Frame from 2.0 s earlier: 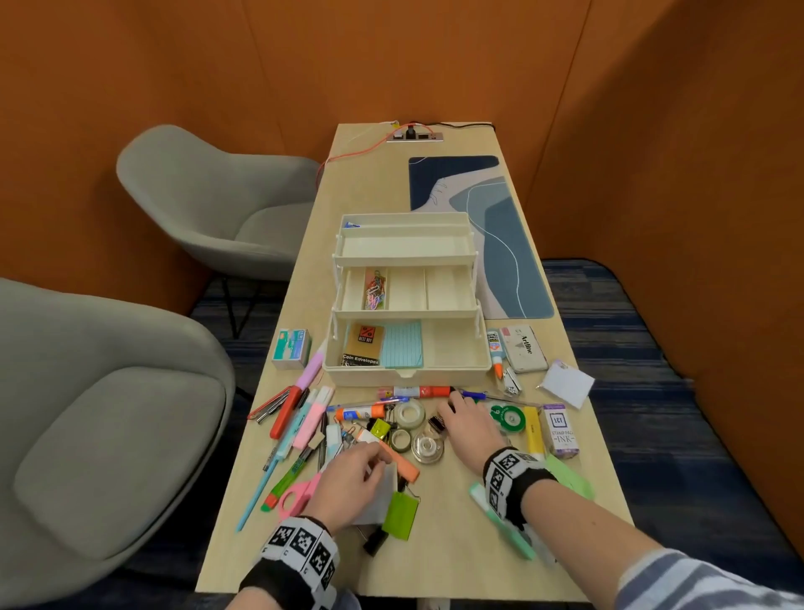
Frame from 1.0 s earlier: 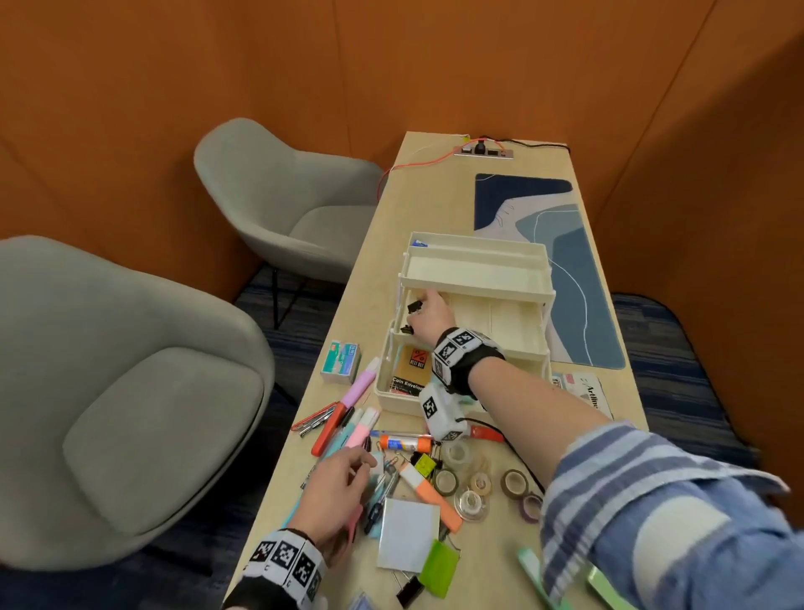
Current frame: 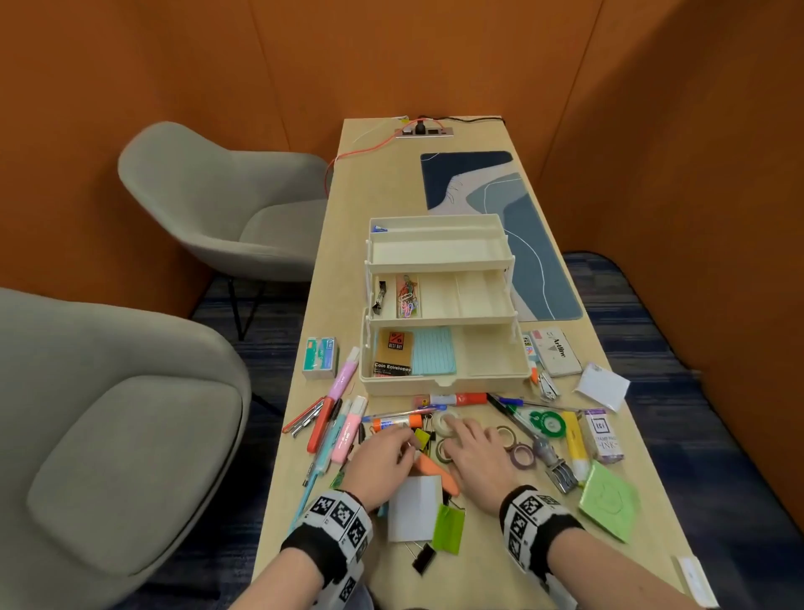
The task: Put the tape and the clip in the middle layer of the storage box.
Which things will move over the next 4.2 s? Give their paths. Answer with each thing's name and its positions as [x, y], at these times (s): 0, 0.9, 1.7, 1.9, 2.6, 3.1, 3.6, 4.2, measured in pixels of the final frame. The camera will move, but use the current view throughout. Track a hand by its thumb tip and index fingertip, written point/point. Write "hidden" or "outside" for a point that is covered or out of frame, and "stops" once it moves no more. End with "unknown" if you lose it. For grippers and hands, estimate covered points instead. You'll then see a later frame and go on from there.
green correction tape dispenser: [546, 423] [546, 423] [546, 423] [546, 423] [546, 423] [546, 423] [546, 423] [530, 416]
clear tape roll: [443, 423] [574, 410] [486, 285] stops
green tape roll: [443, 449] [564, 433] [479, 300] [479, 292] [494, 297] stops
purple tape roll: [523, 455] [526, 457] [464, 346] [466, 328] [486, 289] hidden hidden [469, 291]
brown tape roll: [505, 436] [511, 436] hidden hidden hidden hidden hidden [478, 308]
left hand: [415, 442]/[419, 443] [503, 456]/[515, 442] [463, 357]/[456, 353] [466, 338]/[459, 333] [476, 294]/[478, 291] [486, 288]/[483, 288] [480, 303]/[486, 306] [432, 451]/[443, 453]
right hand: [459, 487]/[455, 468] [555, 452]/[562, 446] [485, 302]/[485, 304] [488, 291]/[482, 287] [529, 328]/[518, 325] [558, 382]/[545, 373] [567, 408]/[552, 399] [534, 432]/[537, 406]

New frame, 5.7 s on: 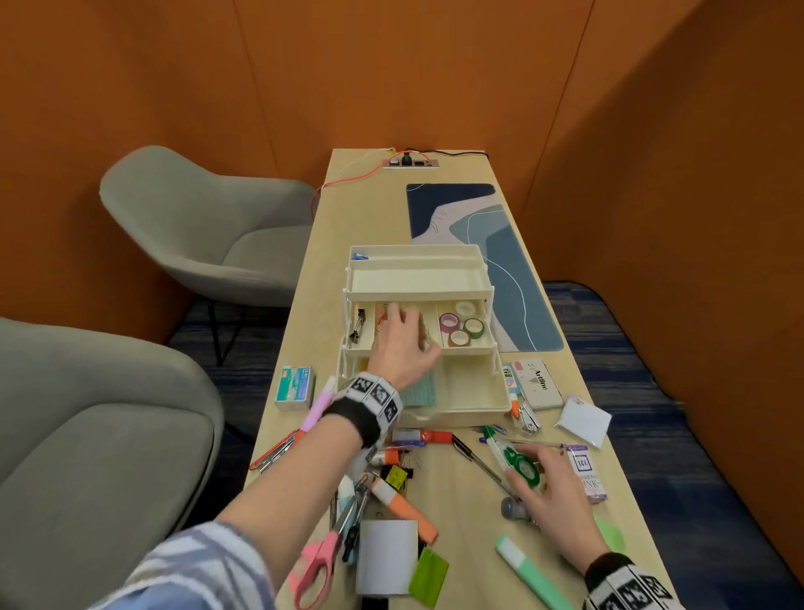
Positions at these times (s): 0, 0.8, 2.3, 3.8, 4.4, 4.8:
green correction tape dispenser: [518, 463] [423, 329] stops
left hand: [436, 343]/[420, 323] [381, 414]/[385, 405] [433, 465]/[438, 446] [372, 465]/[375, 482] [417, 484]/[411, 480] [417, 492]/[407, 490]
right hand: [508, 475]/[512, 452] [418, 335]/[430, 327] [489, 457]/[480, 443] [474, 453]/[467, 435] [464, 450]/[459, 444] [481, 454]/[471, 448]

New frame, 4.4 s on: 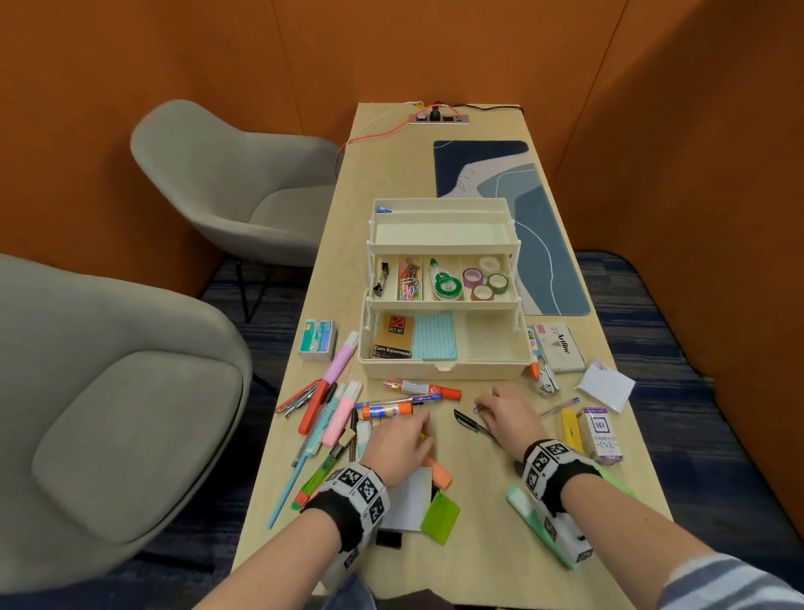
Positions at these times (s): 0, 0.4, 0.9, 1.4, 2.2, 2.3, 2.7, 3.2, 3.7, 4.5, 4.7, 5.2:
left hand: [433, 433]/[427, 430] [432, 441]/[423, 439] [426, 438]/[429, 435] [429, 445]/[431, 437] [395, 408]/[390, 401] [400, 411]/[391, 402] [397, 412]/[397, 408] [382, 391]/[386, 405] [391, 309]/[393, 319] [395, 263]/[403, 268] [373, 266]/[385, 272] [336, 352]/[352, 355]
right hand: [480, 406]/[476, 400] [497, 410]/[488, 404] [503, 395]/[505, 407] [507, 418]/[506, 418] [429, 431]/[441, 444] [423, 431]/[433, 430] [452, 438]/[450, 429] [466, 441]/[463, 437] [463, 451]/[461, 448] [444, 283]/[437, 291] [425, 277]/[421, 284] [419, 260]/[415, 259]

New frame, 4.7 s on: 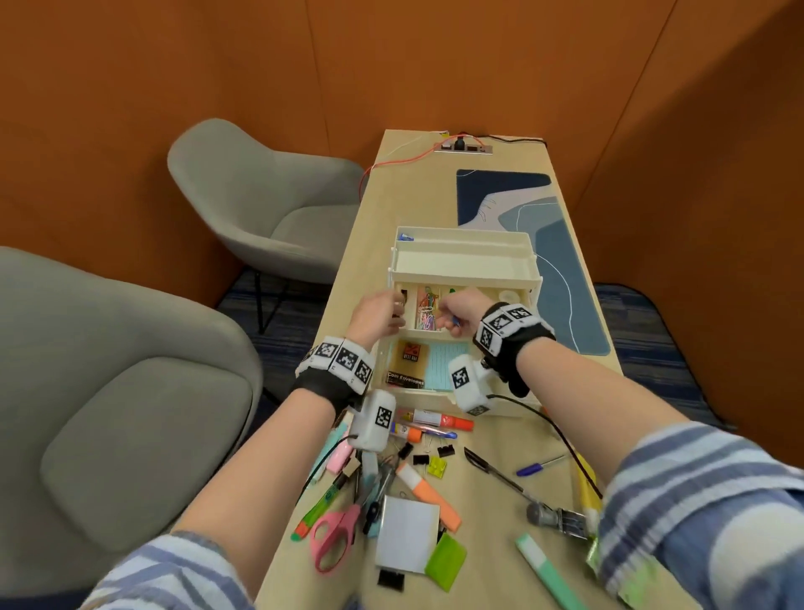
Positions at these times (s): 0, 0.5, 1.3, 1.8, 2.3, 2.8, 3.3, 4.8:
black binder clip: [446, 450] [446, 450] hidden hidden [477, 439] [487, 455] [499, 456] [507, 472]
black binder clip: [421, 459] [421, 459] [421, 459] [421, 459] [421, 459] [421, 459] hidden [406, 389]
left hand: [394, 294]/[405, 300] [351, 378]/[366, 382] [405, 450]/[412, 438] [409, 455]/[415, 437] [407, 453]/[410, 438] [415, 458]/[424, 451] [416, 444]/[422, 438] [420, 396]/[416, 393]
right hand: [445, 308]/[440, 315] [440, 291]/[435, 289] [454, 458]/[424, 422] [464, 460]/[449, 449] [476, 443]/[471, 435] [492, 451]/[489, 447] [504, 455]/[499, 446] [510, 469]/[504, 460]

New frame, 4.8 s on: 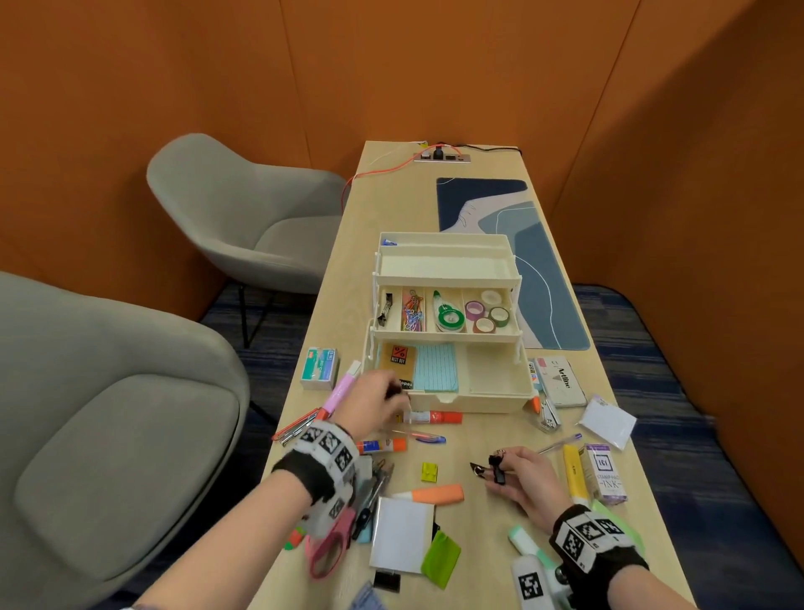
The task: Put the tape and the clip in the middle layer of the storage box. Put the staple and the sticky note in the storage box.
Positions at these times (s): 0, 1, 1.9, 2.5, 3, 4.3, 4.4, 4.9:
black binder clip: [496, 467] [488, 468] [389, 302] hidden hidden hidden hidden hidden
left hand: [409, 396]/[405, 393] [387, 309]/[382, 308] [340, 397]/[347, 390] [349, 407]/[356, 398] [383, 448]/[390, 445] [397, 461]/[406, 444] [371, 460]/[379, 443] [370, 464]/[367, 446]
right hand: [499, 464]/[493, 456] [492, 467]/[485, 462] [389, 290]/[386, 295] [406, 306]/[402, 301] [439, 497]/[409, 475] [466, 472]/[457, 475] [446, 467]/[441, 466] [410, 476]/[413, 458]

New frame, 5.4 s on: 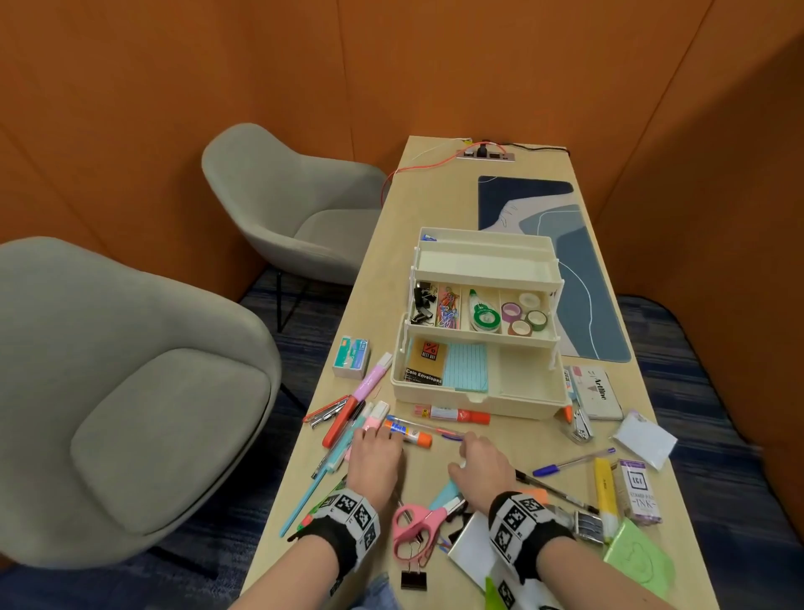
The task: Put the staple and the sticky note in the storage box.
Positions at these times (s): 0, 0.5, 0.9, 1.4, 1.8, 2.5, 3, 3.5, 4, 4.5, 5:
small yellow-green staple pack: hidden [470, 428] [505, 383] [478, 233] [446, 228] [453, 231] [448, 241] [435, 237] stops
pink scissors: [418, 528] [418, 528] [418, 528] [418, 528] [418, 528] [418, 528] [418, 528] [418, 528] [418, 528] [418, 528] [442, 514]
left hand: [386, 450]/[395, 435] [394, 450]/[405, 441] [436, 327]/[437, 325] [434, 310]/[432, 309] [405, 271]/[410, 262] [448, 237]/[430, 246] [448, 237]/[430, 246] [418, 229]/[428, 231] [414, 252]/[419, 236] [409, 440]/[417, 443] [441, 515]/[443, 476]
right hand: [452, 458]/[460, 448] [474, 427]/[457, 426] [509, 388]/[511, 375] [479, 236]/[485, 225] [450, 229]/[448, 223] [459, 231]/[454, 226] [463, 237]/[453, 241] [451, 244]/[433, 237] [464, 254]/[452, 237] [474, 470]/[455, 466] [506, 492]/[493, 466]

